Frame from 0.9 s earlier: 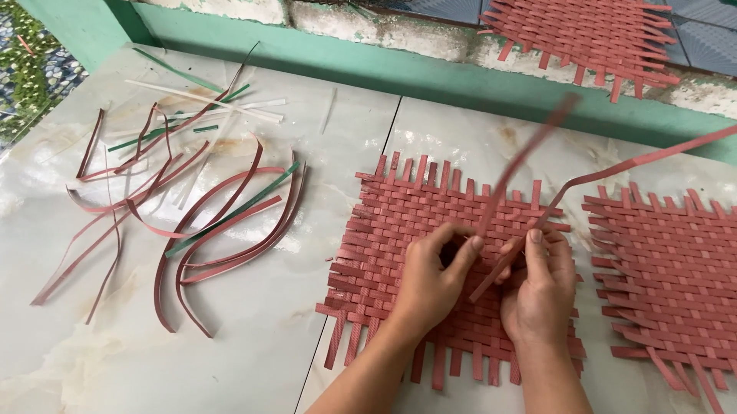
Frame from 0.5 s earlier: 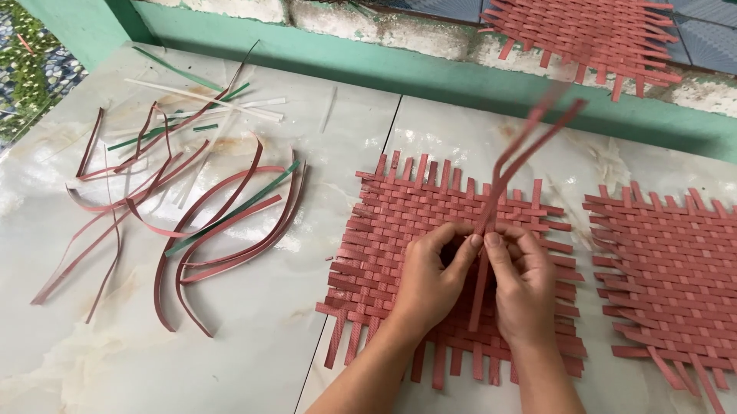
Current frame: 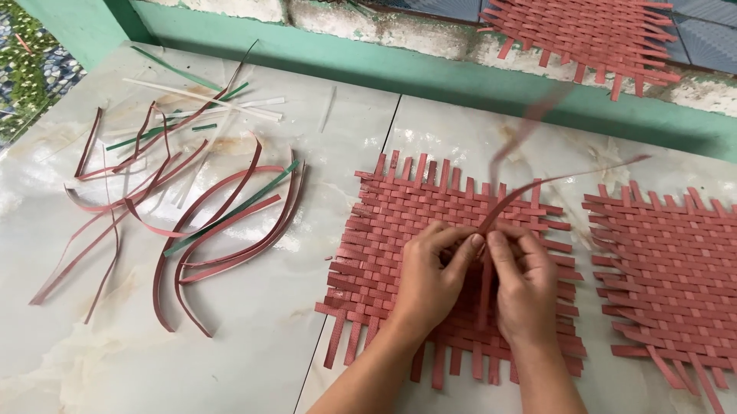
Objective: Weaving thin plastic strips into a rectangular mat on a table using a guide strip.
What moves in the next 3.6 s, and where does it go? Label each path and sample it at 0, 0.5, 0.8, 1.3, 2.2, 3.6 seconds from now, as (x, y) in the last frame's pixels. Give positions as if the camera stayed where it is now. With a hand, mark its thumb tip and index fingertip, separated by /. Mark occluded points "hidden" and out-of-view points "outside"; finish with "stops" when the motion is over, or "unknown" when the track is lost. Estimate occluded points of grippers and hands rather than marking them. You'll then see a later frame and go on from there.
thin red plastic strip: (495, 213) (474, 196) (482, 213) (485, 203) (471, 210) (477, 209)
kinked red plastic strip: (493, 190) (505, 179) (488, 190) (488, 197) (476, 208) (478, 207)
left hand: (480, 238)/(483, 232) (475, 234)/(475, 238) (482, 237)/(479, 246) (482, 238)/(481, 250) (462, 230)/(460, 258) (472, 233)/(466, 261)

